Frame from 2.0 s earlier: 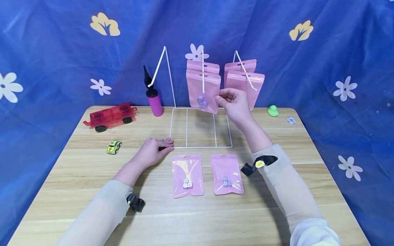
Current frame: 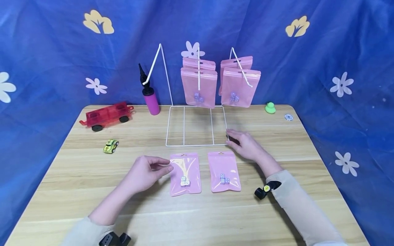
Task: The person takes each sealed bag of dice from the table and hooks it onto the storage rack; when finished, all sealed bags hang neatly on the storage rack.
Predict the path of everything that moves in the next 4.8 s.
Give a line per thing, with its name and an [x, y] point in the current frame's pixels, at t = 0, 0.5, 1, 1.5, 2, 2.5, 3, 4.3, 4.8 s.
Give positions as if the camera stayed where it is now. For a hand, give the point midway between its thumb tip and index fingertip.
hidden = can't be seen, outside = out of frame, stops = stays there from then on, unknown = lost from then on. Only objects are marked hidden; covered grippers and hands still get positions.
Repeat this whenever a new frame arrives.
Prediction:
pink sealed bag of dice: [185, 174] [185, 174] [185, 174] [186, 173] [186, 173] [185, 166] [178, 148] [148, 104] [152, 99]
left hand: [161, 167] [161, 176] [163, 176] [163, 176] [162, 173] [163, 166] [156, 154] [123, 106] [129, 101]

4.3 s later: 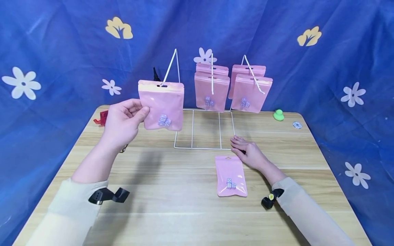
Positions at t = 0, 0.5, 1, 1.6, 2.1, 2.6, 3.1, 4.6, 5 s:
pink sealed bag of dice: [162, 106] [166, 101] [169, 91] [172, 82] [174, 78] stops
pink sealed bag of dice: [231, 176] [231, 176] [231, 176] [231, 176] [231, 176] [231, 176] [231, 176] [227, 173] [217, 165]
left hand: [138, 107] [143, 102] [148, 93] [150, 84] [139, 100] [163, 138] [187, 164] [206, 173] [196, 165]

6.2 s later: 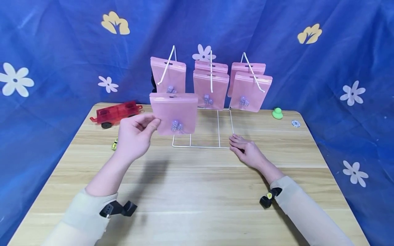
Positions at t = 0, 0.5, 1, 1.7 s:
pink sealed bag of dice: [174, 114] [163, 105] [164, 103] [166, 93]
left hand: [150, 120] [139, 110] [140, 107] [144, 96]

